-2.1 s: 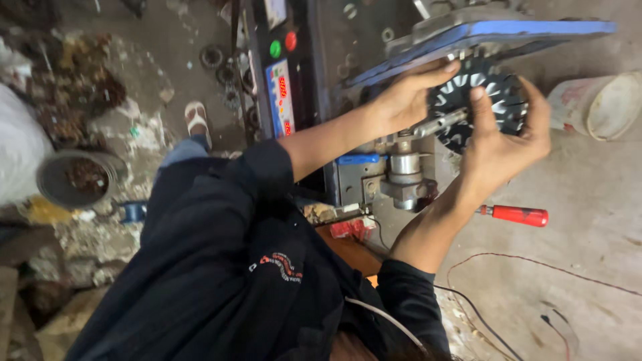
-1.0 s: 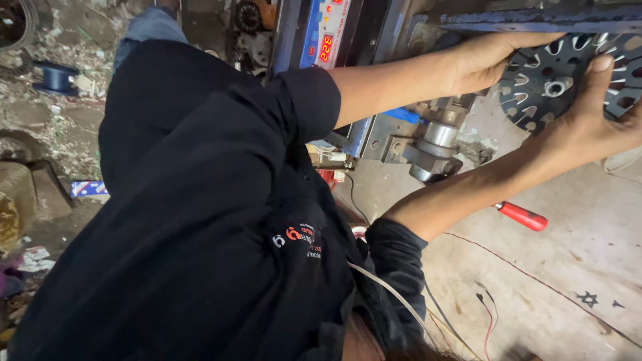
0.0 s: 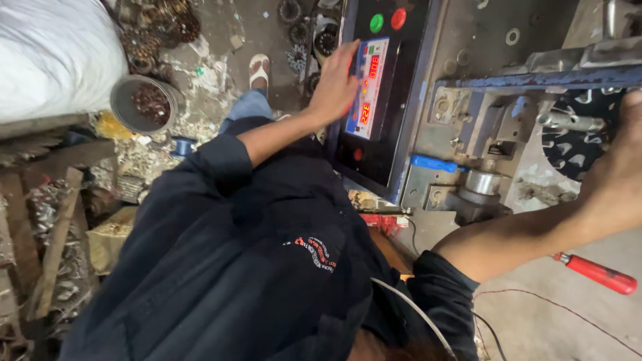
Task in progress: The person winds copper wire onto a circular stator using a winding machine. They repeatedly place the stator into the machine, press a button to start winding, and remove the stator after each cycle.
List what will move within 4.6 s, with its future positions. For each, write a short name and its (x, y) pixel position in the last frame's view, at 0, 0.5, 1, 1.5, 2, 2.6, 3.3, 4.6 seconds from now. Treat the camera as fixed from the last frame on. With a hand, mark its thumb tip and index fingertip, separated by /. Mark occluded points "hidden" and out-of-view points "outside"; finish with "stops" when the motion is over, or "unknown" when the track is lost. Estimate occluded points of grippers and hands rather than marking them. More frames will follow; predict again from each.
black slotted circular stator with metal shaft: (590, 128) (615, 130) (608, 129) (597, 132) (583, 148) (573, 151) (573, 130) (574, 143)
left hand: (357, 79)/(362, 45) (363, 67)/(381, 52) (582, 94)/(591, 87) (573, 107)/(584, 96) (526, 139)/(540, 141) (515, 119)/(530, 120) (533, 106)/(537, 105) (516, 117)/(527, 110)
right hand: (634, 104)/(622, 109) (626, 115)/outside (630, 100)/outside (625, 100)/outside (623, 112)/outside (610, 109)/outside (616, 96)/outside (621, 103)/outside

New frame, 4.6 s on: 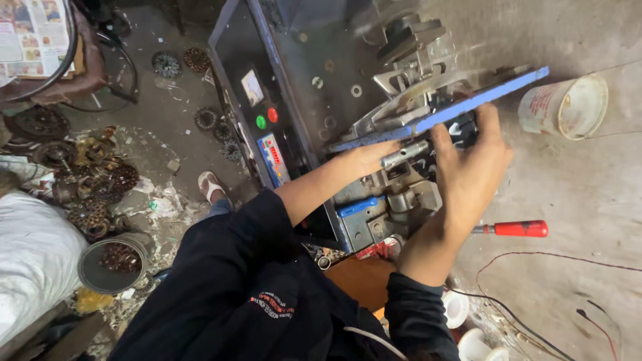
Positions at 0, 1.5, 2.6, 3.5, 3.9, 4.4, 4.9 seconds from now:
left hand: (405, 132)/(410, 121) (417, 128)/(422, 114) (417, 130)/(424, 120) (413, 119)/(420, 114) (416, 127)/(422, 117) stops

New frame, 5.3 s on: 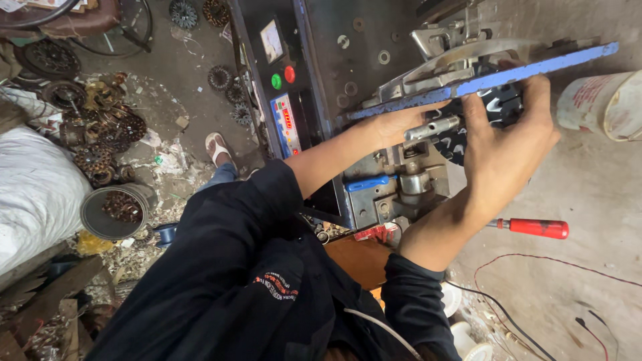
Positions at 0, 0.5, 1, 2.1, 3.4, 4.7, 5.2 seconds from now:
left hand: (443, 102)/(451, 92) (444, 105)/(453, 91) (447, 107)/(454, 92) (450, 104)/(461, 95) (344, 125)/(360, 124) (393, 1)/outside (346, 51)/(335, 29)
right hand: (471, 95)/(504, 75) (471, 94)/(504, 74) (471, 92)/(505, 73) (471, 93)/(506, 69) (469, 99)/(503, 77) (460, 87)/(496, 71) (461, 89)/(501, 69)

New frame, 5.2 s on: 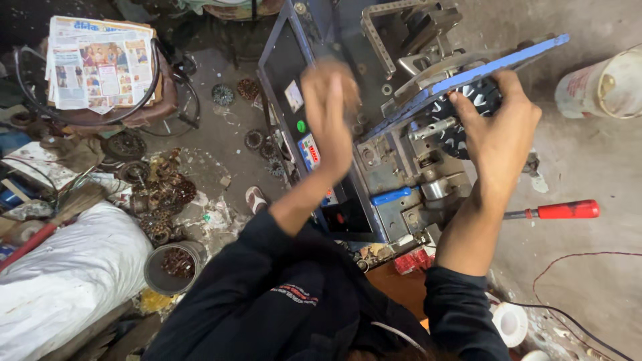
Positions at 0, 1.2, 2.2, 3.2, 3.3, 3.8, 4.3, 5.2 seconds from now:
black slotted circular stator with metal shaft: (463, 117) (472, 138) (477, 139) (491, 117) (490, 116) (493, 116) (494, 115) (481, 125)
left hand: (353, 88)/(342, 74) (451, 158)/(449, 118) (438, 134)/(445, 116) (460, 98)/(475, 95) (461, 97)/(476, 94) (456, 101)/(472, 95) (461, 101)/(480, 97) (297, 130)/(303, 129)
right hand: (455, 97)/(484, 75) (460, 133)/(497, 121) (474, 130)/(486, 116) (483, 96)/(492, 82) (482, 94)/(492, 81) (481, 92)/(490, 82) (484, 93)/(499, 83) (488, 109)/(495, 93)

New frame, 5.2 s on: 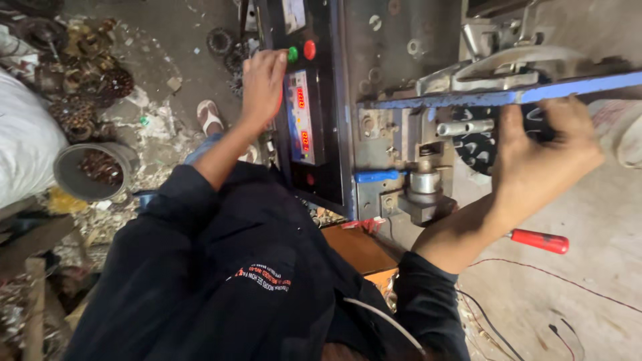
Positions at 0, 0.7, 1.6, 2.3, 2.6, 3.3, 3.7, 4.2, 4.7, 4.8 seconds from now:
black slotted circular stator with metal shaft: (502, 132) (502, 125) (499, 129) (498, 126) (498, 126) (496, 123) (493, 120) (487, 121) stops
left hand: (285, 58)/(291, 58) (486, 96)/(497, 87) (480, 101)/(492, 88) (476, 100)/(487, 85) (474, 103)/(485, 85) (475, 98)/(486, 87) (472, 99)/(482, 95) (465, 96)/(476, 88) (466, 101)/(476, 97) (466, 103)/(476, 99)
right hand: (516, 118)/(534, 103) (512, 104)/(533, 89) (511, 103)/(531, 92) (505, 105)/(528, 89) (505, 107)/(528, 88) (504, 106)/(526, 85) (503, 108)/(524, 86) (501, 105)/(522, 86) (501, 112)/(523, 80) (502, 115)/(522, 80)

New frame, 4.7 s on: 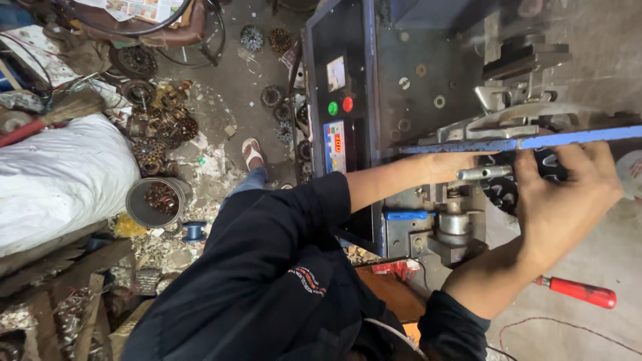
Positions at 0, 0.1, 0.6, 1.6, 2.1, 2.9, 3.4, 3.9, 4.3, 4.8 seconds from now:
black slotted circular stator with metal shaft: (520, 174) (518, 175) (516, 179) (528, 176) (537, 163) (566, 162) (534, 173) (531, 176) (529, 176) (525, 171)
left hand: (498, 152)/(509, 149) (498, 154)/(509, 151) (486, 151)/(497, 149) (514, 151)/(529, 141) (592, 175)/(622, 163) (509, 159)/(568, 133) (521, 152)/(538, 134) (515, 153)/(527, 141) (512, 151)/(524, 143) (514, 148)/(529, 140)
right hand: (529, 163)/(546, 135) (529, 166)/(545, 135) (527, 162)/(541, 139) (545, 166)/(560, 143) unknown

